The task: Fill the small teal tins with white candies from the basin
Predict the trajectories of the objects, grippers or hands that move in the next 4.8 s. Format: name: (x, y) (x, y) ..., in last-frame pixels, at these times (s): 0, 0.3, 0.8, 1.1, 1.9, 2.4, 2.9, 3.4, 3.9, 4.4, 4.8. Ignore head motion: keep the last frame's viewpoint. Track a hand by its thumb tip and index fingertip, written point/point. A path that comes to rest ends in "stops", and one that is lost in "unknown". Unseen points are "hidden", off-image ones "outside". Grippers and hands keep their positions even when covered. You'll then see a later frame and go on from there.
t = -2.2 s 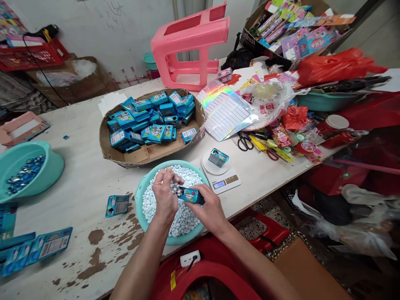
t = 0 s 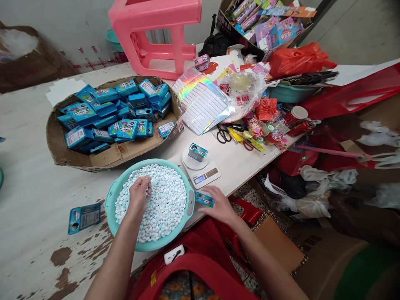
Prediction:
small teal tin: (204, 200) (204, 196) (205, 199) (205, 199) (205, 199) (208, 199) (208, 201) (166, 205) (166, 199) (204, 169) (198, 157)
small teal tin: (198, 152) (198, 152) (197, 153) (184, 167) (124, 184) (63, 206) (61, 210) stops
left hand: (151, 177)/(150, 182) (157, 176)/(156, 180) (158, 175)/(158, 178) (155, 163)/(166, 164) (121, 193)/(112, 180) (68, 198)/(51, 200) (168, 192)/(166, 193) (135, 184)/(138, 191) (136, 173)/(141, 188) (131, 141)/(121, 134) (141, 140)/(123, 125)
right hand: (202, 205)/(203, 189) (205, 202)/(203, 193) (198, 154)/(202, 147) (184, 172)/(183, 161) (194, 186)/(200, 167) (208, 203)/(210, 196) (206, 206)/(211, 195) (159, 214)/(162, 199) (160, 209)/(163, 193) (203, 170)/(206, 162) (203, 160)/(209, 148)

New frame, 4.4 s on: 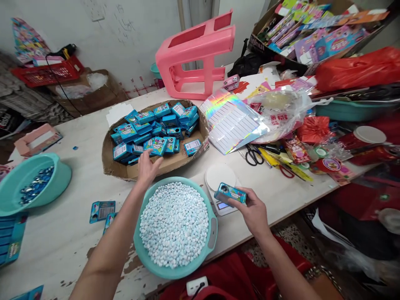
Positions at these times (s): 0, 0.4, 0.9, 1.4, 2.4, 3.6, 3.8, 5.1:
small teal tin: (231, 195) (224, 180) stops
small teal tin: (156, 146) (163, 147) (202, 254) (252, 293) (183, 239) (188, 233) (185, 234) (183, 234)
left hand: (161, 160)/(153, 152) (169, 158)/(156, 144) (174, 230)/(171, 206) (180, 204)/(175, 203) (154, 211)/(160, 214) (168, 208)/(170, 208) (170, 209)/(172, 209) (156, 211)/(158, 216)
right hand: (230, 199)/(234, 189) (230, 188)/(238, 175) (205, 252)/(205, 236) (290, 266)/(243, 241) (176, 244)/(180, 227) (181, 239)/(185, 224) (181, 240)/(184, 225) (181, 242)/(184, 228)

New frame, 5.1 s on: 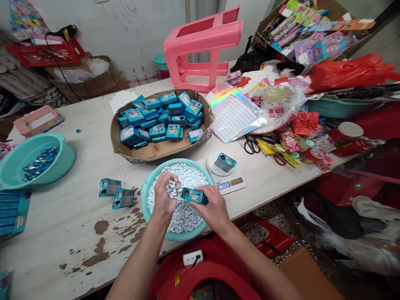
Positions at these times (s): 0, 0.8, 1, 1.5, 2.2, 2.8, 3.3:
small teal tin: (193, 196) (192, 196) (190, 191) (191, 194) (245, 212) (264, 215) (265, 216)
left hand: (172, 174)/(172, 180) (171, 166)/(174, 178) (173, 165)/(176, 176) (183, 165)/(180, 177) (187, 181)/(186, 180) (224, 155)/(229, 155) (225, 154)/(230, 153)
right hand: (191, 202)/(194, 191) (187, 199)/(189, 187) (186, 198)/(189, 186) (186, 196)/(189, 186) (244, 216)/(248, 208) (264, 219)/(267, 212) (264, 218)/(267, 211)

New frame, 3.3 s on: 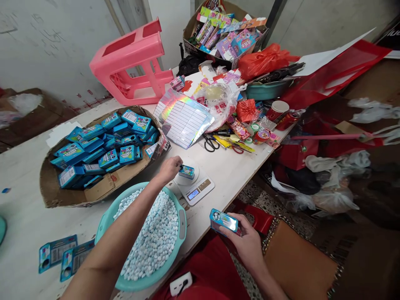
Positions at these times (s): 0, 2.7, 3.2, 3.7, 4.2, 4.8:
small teal tin: (224, 222) (245, 223) (239, 222) (238, 224) (234, 223) (233, 220)
left hand: (178, 167)/(182, 164) (164, 192)/(162, 194) (178, 167)/(183, 166) (176, 168)/(178, 166) (166, 176)/(166, 174) (174, 177)/(175, 168)
right hand: (223, 226)/(226, 215) (244, 229)/(248, 220) (239, 226)/(244, 216) (239, 225)/(243, 216) (233, 225)/(238, 216) (232, 222)/(238, 213)

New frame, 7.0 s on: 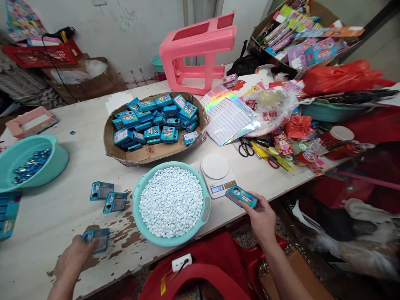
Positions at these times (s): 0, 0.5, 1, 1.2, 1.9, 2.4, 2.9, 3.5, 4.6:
small teal tin: (96, 240) (100, 223) stops
small teal tin: (242, 197) (219, 163) (219, 163) (219, 163) (217, 168) (186, 190) (185, 189) (221, 168) (219, 161)
left hand: (96, 234)/(86, 244) (105, 223)/(99, 218) (192, 195)/(191, 193) (185, 184)/(183, 190) (170, 166)/(170, 174) (166, 161)/(170, 173) (164, 162)/(169, 173) (175, 156)/(174, 154) (189, 172)/(187, 161)
right hand: (242, 202)/(249, 194) (219, 167)/(226, 159) (248, 198)/(250, 195) (248, 200)/(249, 198) (217, 171)/(222, 162) (187, 194)/(184, 183) (184, 194)/(182, 182) (222, 170)/(225, 163) (227, 193)/(228, 183)

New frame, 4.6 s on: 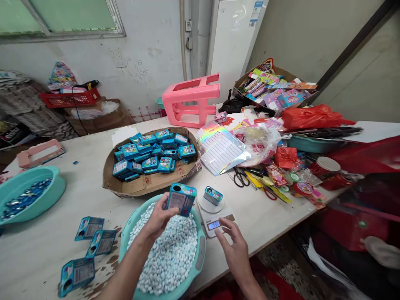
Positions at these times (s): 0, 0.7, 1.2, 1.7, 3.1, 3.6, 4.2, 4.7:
small teal tin: (181, 200) outside outside outside (255, 214) stops
left hand: (180, 210)/(179, 197) (188, 272)/(190, 250) unknown
right hand: (219, 233)/(221, 221) outside outside outside (380, 289)/outside unknown

